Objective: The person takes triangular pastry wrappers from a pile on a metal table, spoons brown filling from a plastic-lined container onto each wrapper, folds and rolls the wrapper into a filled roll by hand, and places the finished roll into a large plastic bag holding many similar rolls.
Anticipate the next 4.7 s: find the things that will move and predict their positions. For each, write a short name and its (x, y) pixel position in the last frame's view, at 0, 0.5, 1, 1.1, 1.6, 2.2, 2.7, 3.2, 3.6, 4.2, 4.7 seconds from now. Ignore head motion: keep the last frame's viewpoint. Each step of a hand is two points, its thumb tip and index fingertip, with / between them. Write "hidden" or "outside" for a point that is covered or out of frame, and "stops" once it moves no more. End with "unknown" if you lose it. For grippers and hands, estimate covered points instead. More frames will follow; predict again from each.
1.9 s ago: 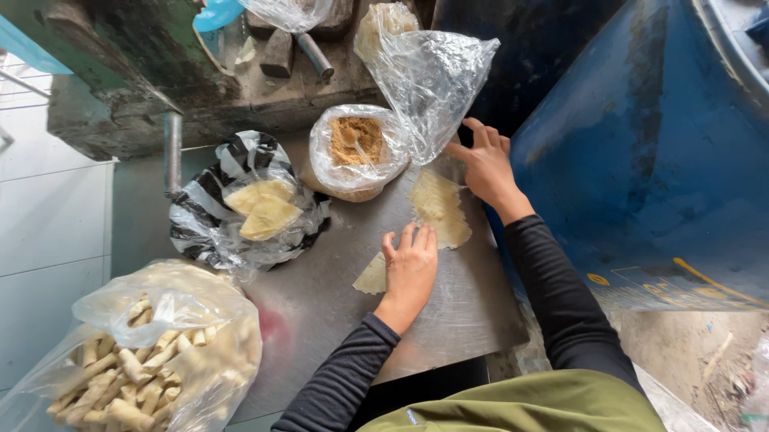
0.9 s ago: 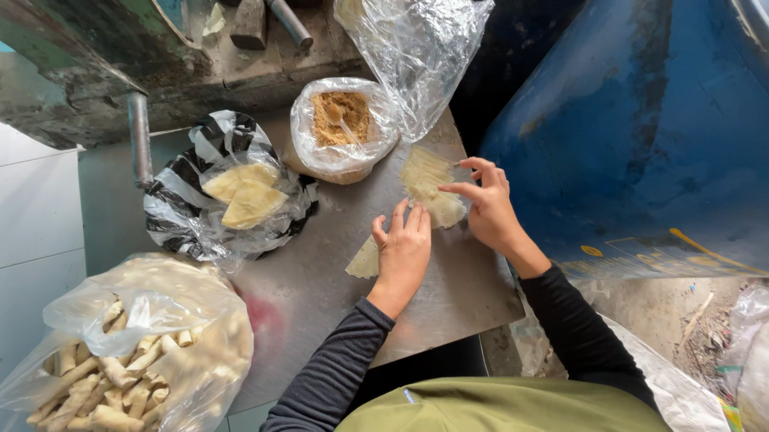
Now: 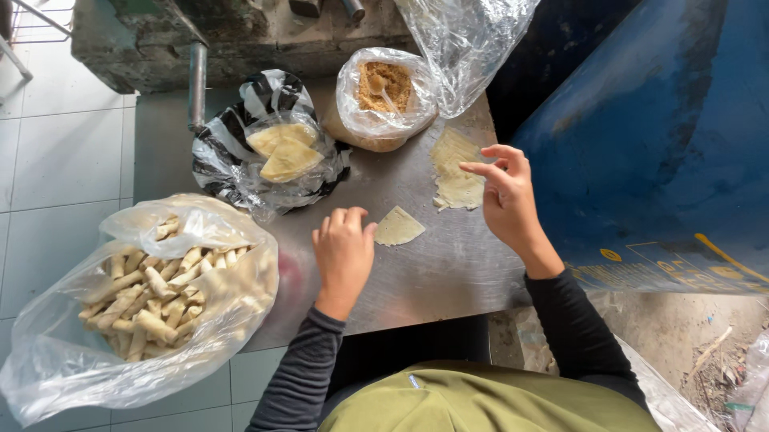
small clear plastic spoon: (387, 97) (387, 97) (387, 97) (387, 97) (387, 97) (387, 97) (380, 73) (379, 74) (400, 84) (423, 219) (407, 242)
left hand: (373, 226)/(364, 213) (381, 233)/(375, 222) (384, 233)/(377, 223) (384, 233)/(379, 224) (385, 234)/(379, 225) (384, 234)/(377, 228) (381, 230)/(380, 218) (378, 229)/(374, 215) stops
right hand: (495, 191)/(465, 169) (518, 108)/(486, 73) (492, 114)/(473, 97) (475, 158)/(438, 141) (440, 224)/(407, 208) (420, 132)/(425, 108) (382, 73)/(384, 66) (385, 59)/(386, 55) (432, 66)/(422, 69) (464, 215)/(452, 214) (425, 268)/(417, 258)

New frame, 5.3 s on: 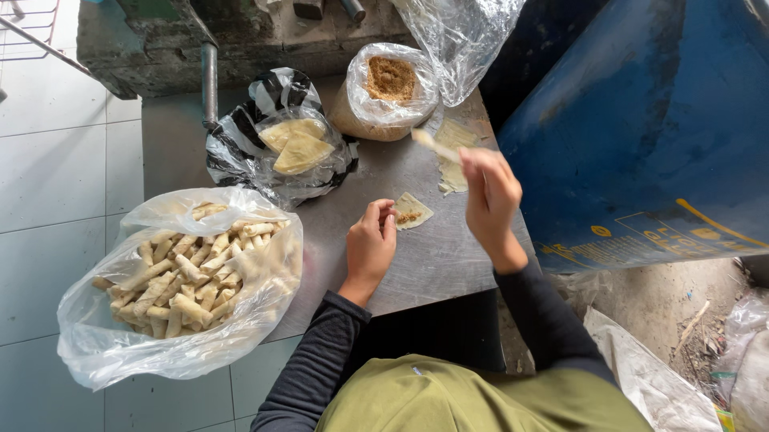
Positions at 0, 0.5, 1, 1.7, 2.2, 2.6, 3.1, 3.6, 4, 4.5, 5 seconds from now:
triangular pastry wrapper: (411, 212) (413, 211) (410, 211) (406, 207) (404, 211) (406, 208) (405, 202) (406, 200) (406, 205) (406, 196) (396, 180)
small clear plastic spoon: (436, 145) (383, 84) stops
left hand: (391, 215)/(390, 203) (400, 218)/(397, 207) (402, 219)/(400, 217) (397, 224)/(401, 216) (401, 205)/(399, 197) (401, 212)/(399, 212) (405, 201)/(402, 201) (402, 198)/(397, 197) (399, 207)/(393, 207) (403, 178)/(395, 170) (401, 182)/(394, 182)
right hand: (466, 163)/(461, 154) (429, 187)/(433, 176) (423, 214)/(427, 208) (413, 225)/(407, 213) (410, 208)/(408, 202) (412, 219)/(416, 213) (408, 205)/(413, 200) (409, 196)/(414, 191) (413, 204)/(416, 200) (410, 174)/(422, 163) (507, 171)/(505, 167)

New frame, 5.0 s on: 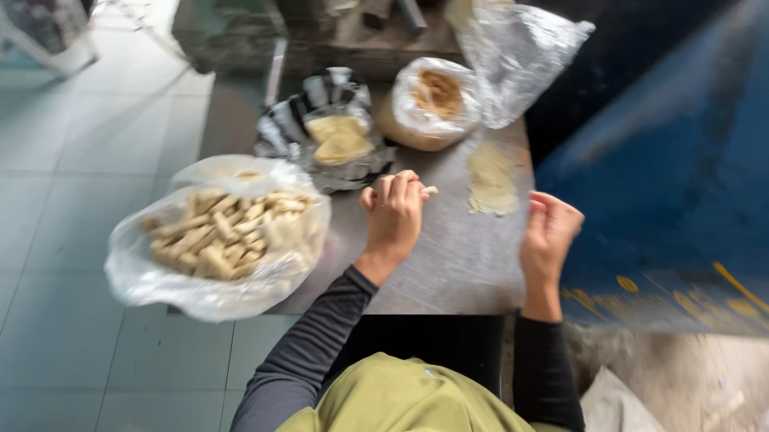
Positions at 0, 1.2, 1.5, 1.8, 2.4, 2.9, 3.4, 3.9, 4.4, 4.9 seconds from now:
triangular pastry wrapper: (423, 191) (205, 234) stops
triangular pastry wrapper: hidden (486, 205) (491, 195) (510, 187) (449, 208) (448, 209) (447, 212) stops
small clear plastic spoon: (428, 100) (428, 100) (428, 100) (428, 100) (428, 100) (428, 100) (428, 100) (433, 84) (459, 98) (460, 202)
left hand: (427, 193)/(421, 192) (468, 204)/(466, 200) (481, 195)/(485, 186) (472, 201)/(483, 194) (434, 190)/(431, 199) (432, 206)/(429, 199) (427, 204)/(428, 202) (427, 204)/(428, 201) (429, 208)/(427, 200) (429, 212)/(428, 200)
right hand: (534, 202)/(533, 198) (481, 213)/(486, 198) (494, 187)/(497, 187) (525, 169)/(524, 167) (451, 168)/(461, 154) (597, 61)/(623, 50) (449, 115)/(454, 95) (441, 77)/(437, 72) (502, 83)/(489, 85) (501, 198)/(488, 196)

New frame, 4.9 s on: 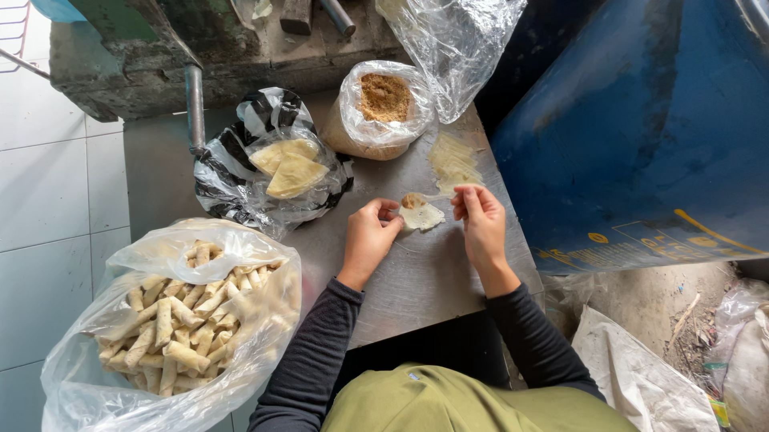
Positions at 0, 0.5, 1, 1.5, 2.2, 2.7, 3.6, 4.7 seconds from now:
triangular pastry wrapper: (421, 216) (416, 214) (416, 214) (420, 215) (417, 212) (411, 208) (408, 206) (409, 202)
small clear plastic spoon: (429, 199) (424, 224) (438, 227) (378, 104) stops
left hand: (401, 217)/(396, 205) (397, 215)/(389, 204) (399, 211)/(393, 204) (404, 215)/(401, 206) (410, 222)/(408, 219) (406, 223)/(405, 223) (408, 217)/(403, 211) (408, 202)/(401, 198)
right hand: (469, 188)/(455, 189) (442, 231)/(439, 226) (457, 245)/(452, 239) (394, 137)/(396, 104) (431, 216)/(435, 212) (419, 227)/(414, 211) (416, 217)/(421, 210) (412, 203)/(418, 194)

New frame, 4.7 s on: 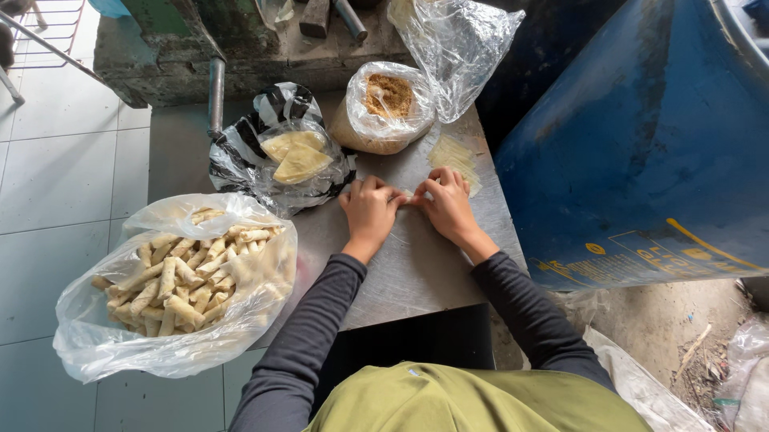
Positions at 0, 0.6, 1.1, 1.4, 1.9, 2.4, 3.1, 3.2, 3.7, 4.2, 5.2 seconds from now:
triangular pastry wrapper: (407, 199) (408, 211) (404, 203) (321, 227) (187, 263) stops
triangular pastry wrapper: hidden hidden hidden hidden (449, 182) (452, 189) (479, 172) (456, 187) (420, 213) stops
small clear plastic spoon: (382, 104) (382, 104) (382, 104) (382, 104) (382, 104) (382, 104) (382, 104) (382, 104) (382, 104) (382, 93) (418, 99)
left hand: (407, 200)/(401, 196) (399, 205)/(390, 202) (412, 202)/(400, 195) (312, 241)/(302, 236) (318, 242)/(315, 226) (447, 193)/(441, 188) (426, 182)/(430, 174) (399, 181)/(402, 175) (406, 216)/(389, 207) (409, 214)/(400, 212) (399, 212)/(395, 208)
right hand: (410, 201)/(416, 193) (413, 203)/(420, 194) (444, 167)/(451, 164) (460, 179)/(465, 177) (447, 195)/(454, 189) (457, 186)/(462, 178) (485, 159)/(486, 158) (462, 173)/(462, 168) (427, 145)/(430, 131) (399, 112)/(397, 104) (454, 87)/(441, 89)

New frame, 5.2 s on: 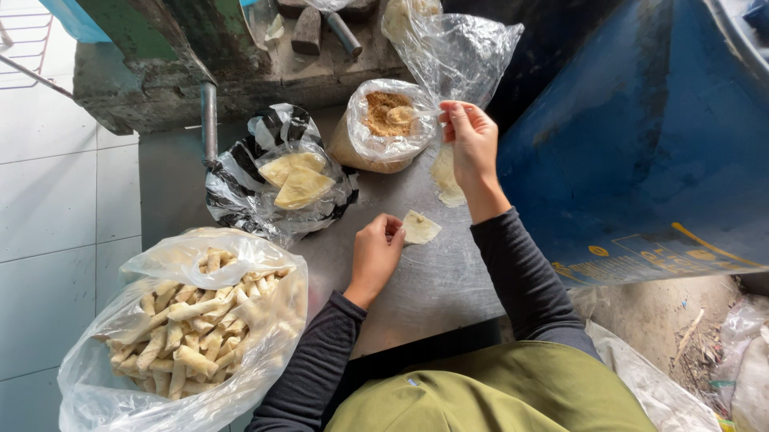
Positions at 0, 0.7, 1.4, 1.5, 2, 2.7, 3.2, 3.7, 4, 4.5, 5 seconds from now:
triangular pastry wrapper: (419, 228) (418, 230) (418, 231) (418, 230) (420, 229) (415, 227) (414, 224) (412, 227) (412, 221) (413, 220) (406, 200)
small clear plastic spoon: (417, 115) (429, 232) (451, 232) (457, 203) (387, 127) stops
left hand: (404, 229)/(399, 225) (400, 231)/(395, 223) (400, 225)/(399, 223) (401, 227)/(400, 222) (410, 233)/(406, 224) (411, 246)/(411, 238) (408, 230)/(407, 230) (413, 218)/(412, 216) (416, 222)/(414, 220) (420, 223)/(412, 219) (405, 174)/(389, 175)
right hand: (453, 102)/(440, 104) (450, 242)/(447, 234) (474, 245)/(470, 237) (491, 214)/(481, 206) (441, 183)/(440, 165) (426, 240)/(423, 226) (418, 240)/(415, 232) (419, 222)/(419, 219) (418, 225)/(420, 223) (417, 226)/(419, 218) (402, 177)/(414, 175)

